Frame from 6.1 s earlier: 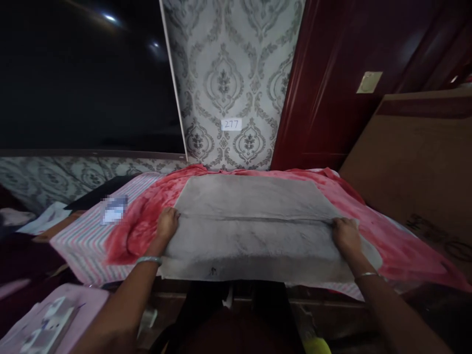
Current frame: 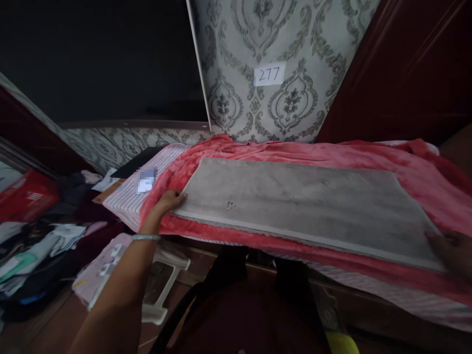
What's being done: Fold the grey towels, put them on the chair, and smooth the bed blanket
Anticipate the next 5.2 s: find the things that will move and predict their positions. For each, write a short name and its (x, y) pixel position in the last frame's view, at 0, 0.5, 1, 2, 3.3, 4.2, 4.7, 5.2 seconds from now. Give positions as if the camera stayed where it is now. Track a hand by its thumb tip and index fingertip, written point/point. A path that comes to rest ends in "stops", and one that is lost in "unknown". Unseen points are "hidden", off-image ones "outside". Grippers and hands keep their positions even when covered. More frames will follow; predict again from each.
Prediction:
grey towel: (295, 205) (276, 200) (276, 198) (262, 206) (286, 194) (286, 194) (303, 205) (298, 204)
right hand: (425, 232)/(423, 235) (411, 210)/(408, 216) (392, 179)/(393, 186) (389, 166)/(391, 173) (353, 176)/(361, 168) (353, 222)/(359, 211) (276, 228)/(269, 219) (268, 228)/(261, 219)

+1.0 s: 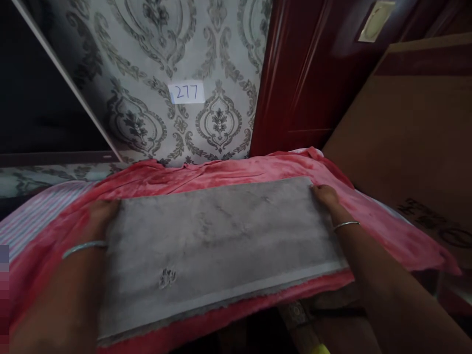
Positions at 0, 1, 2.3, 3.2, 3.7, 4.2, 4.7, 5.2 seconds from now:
grey towel: (229, 244) (218, 245) (238, 241) (238, 241) (260, 259) (254, 259) stops
right hand: (311, 187)/(313, 191) (306, 176)/(308, 180) (288, 193)/(290, 182) (301, 241)/(301, 224) (237, 291)/(227, 275) (228, 296)/(218, 282) (228, 295)/(217, 282) (230, 303)/(220, 297)

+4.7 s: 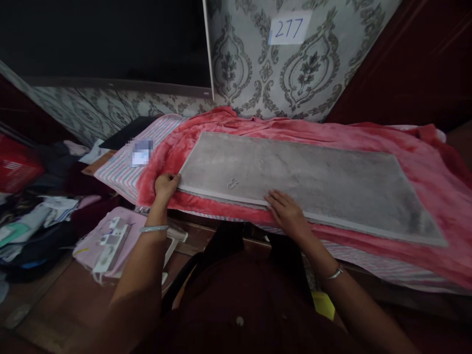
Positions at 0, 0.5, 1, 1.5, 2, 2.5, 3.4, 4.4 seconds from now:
grey towel: (304, 183) (306, 184) (282, 171) stops
left hand: (178, 176)/(178, 182) (176, 178)/(177, 182) (210, 176)/(206, 164) (227, 156)/(225, 147) (221, 145)/(211, 138) (223, 139)/(212, 135) (223, 135)/(215, 131) unknown
right hand: (269, 206)/(262, 198) (271, 208)/(263, 205) (251, 198)/(246, 183) (250, 200)/(245, 185) (254, 191)/(249, 177) (358, 179)/(365, 170) (365, 159)/(371, 154) (381, 167)/(384, 162)

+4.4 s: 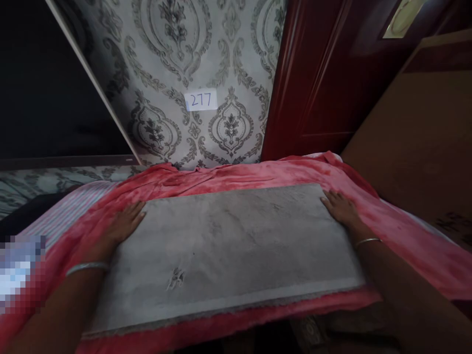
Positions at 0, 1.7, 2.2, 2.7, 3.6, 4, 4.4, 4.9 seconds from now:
right hand: (320, 198)/(321, 191) (249, 237)/(246, 219) (324, 233)/(323, 219) (353, 241)/(348, 227) (266, 265)/(261, 243) (266, 265)/(260, 243) (261, 264)/(255, 243) (160, 288)/(154, 266)

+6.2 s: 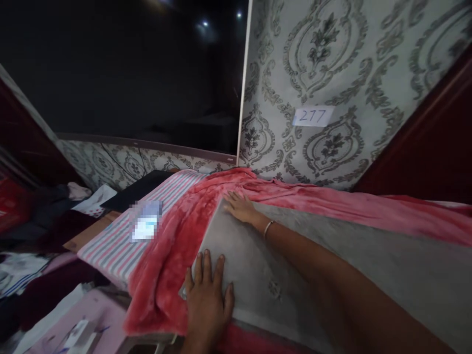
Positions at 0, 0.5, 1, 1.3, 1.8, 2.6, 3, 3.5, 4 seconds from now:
left hand: (222, 282)/(221, 258) (281, 301)/(278, 268) (281, 316)/(287, 276) (280, 308)/(286, 274) (337, 344)/(335, 301) outside/(349, 315) outside/(383, 329) outside/(418, 353) outside/(411, 349)
right hand: (225, 209)/(223, 197) (260, 244)/(250, 229) (258, 212)/(253, 201) (258, 211)/(254, 200) (302, 263)/(287, 243) (294, 220)/(288, 206) (324, 262)/(309, 240) (334, 230)/(325, 215) (336, 226)/(329, 211)

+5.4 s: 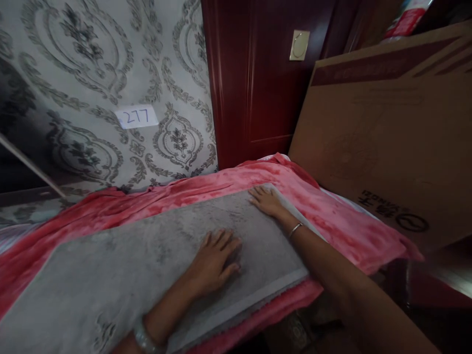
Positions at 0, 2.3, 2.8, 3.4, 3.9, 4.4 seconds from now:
grey towel: (177, 270) hidden (211, 301) (228, 284) (225, 274) (222, 274)
right hand: (247, 199)/(247, 191) (266, 223)/(267, 210) (264, 222)/(264, 209) (248, 223)/(245, 217) (210, 241)/(213, 242) (217, 236)/(217, 235)

